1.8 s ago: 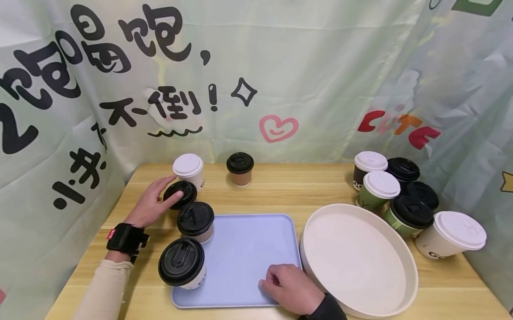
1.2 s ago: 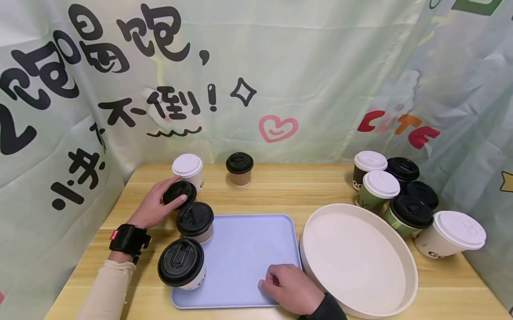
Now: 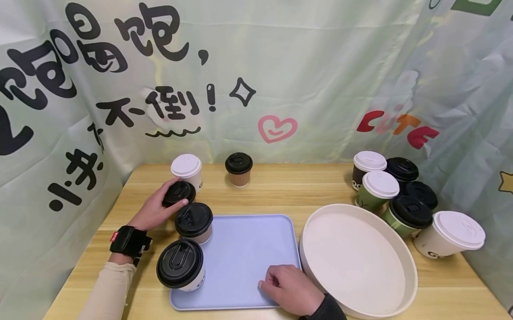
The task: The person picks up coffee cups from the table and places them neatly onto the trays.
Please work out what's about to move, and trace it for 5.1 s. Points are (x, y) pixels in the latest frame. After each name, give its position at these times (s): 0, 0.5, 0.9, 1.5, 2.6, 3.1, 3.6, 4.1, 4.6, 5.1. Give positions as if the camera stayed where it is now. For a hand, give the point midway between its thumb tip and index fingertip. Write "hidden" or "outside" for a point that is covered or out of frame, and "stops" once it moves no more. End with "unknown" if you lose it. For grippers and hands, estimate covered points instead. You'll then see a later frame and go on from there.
brown coffee cup with black lid: (180, 196) (179, 195) (173, 191) (159, 180) (176, 188) (188, 192) (194, 193) (206, 190) (209, 195) (220, 197)
left hand: (185, 189) (185, 188) (179, 184) (164, 172) (184, 188) (195, 189) (207, 192) (217, 189) (220, 192) (231, 198)

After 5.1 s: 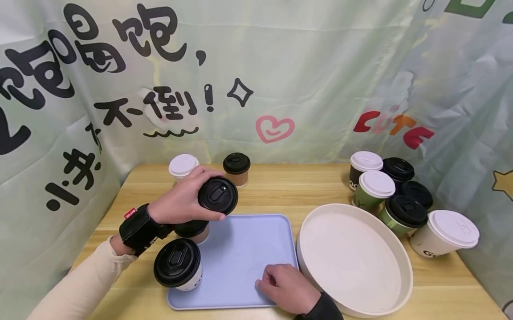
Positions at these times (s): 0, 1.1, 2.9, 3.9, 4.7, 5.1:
brown coffee cup with black lid: (217, 196) (223, 197) (227, 204) (226, 207) (228, 209) (229, 211)
left hand: (229, 197) (232, 195) (236, 204) (235, 206) (237, 208) (237, 210)

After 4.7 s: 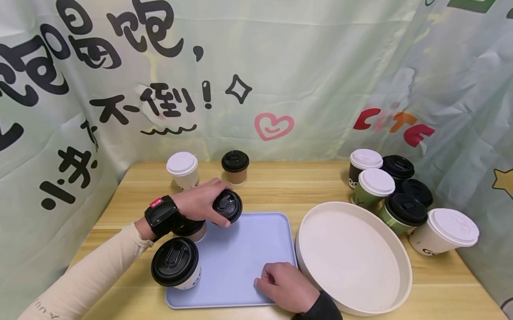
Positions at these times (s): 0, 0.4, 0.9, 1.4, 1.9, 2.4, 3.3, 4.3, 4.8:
left hand: (235, 207) (236, 209) (235, 210) (233, 211) (236, 213) (230, 184) (193, 159) (196, 163) (195, 163)

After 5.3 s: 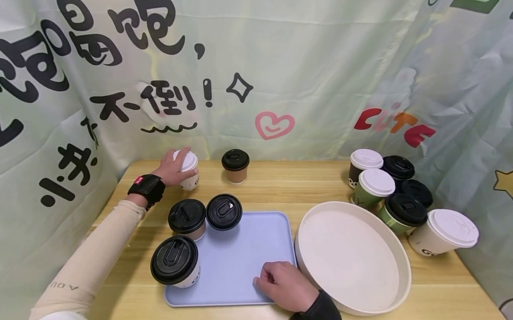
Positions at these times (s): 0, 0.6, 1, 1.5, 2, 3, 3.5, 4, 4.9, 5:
white coffee cup with white lid: (186, 169) (186, 169) (186, 169) (187, 169) (187, 165) (198, 178) (195, 180) (205, 202) (231, 237) (232, 238)

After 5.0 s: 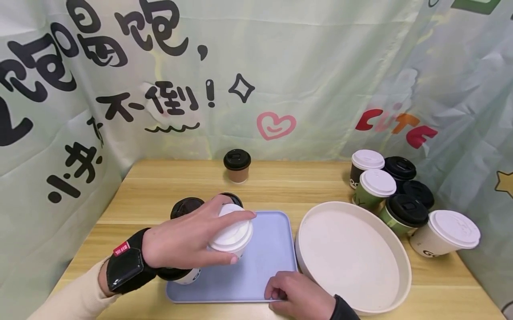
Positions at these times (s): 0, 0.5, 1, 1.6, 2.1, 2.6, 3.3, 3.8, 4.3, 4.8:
white coffee cup with white lid: (230, 231) (236, 236) (238, 237) (235, 243) (233, 245) (231, 246) (229, 248) stops
left hand: (252, 239) (254, 246) (250, 246) (248, 250) (245, 252) (243, 253) (243, 255) (243, 253) (240, 253) (237, 253)

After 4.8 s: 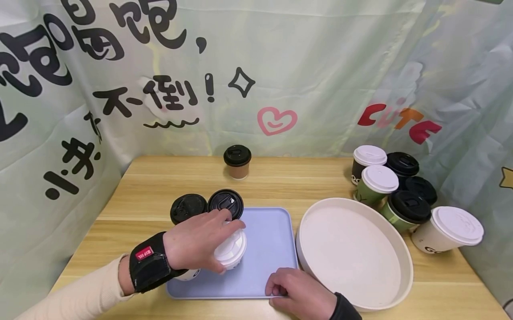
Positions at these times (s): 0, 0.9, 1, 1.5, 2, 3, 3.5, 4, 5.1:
brown coffee cup with black lid: (237, 162) (237, 162) (237, 162) (237, 162) (237, 162) (237, 162) (238, 161) (238, 166) (239, 172)
left hand: (237, 251) (240, 250) (243, 250) (238, 206) (223, 162) (236, 159) (240, 163) (241, 165) (244, 170)

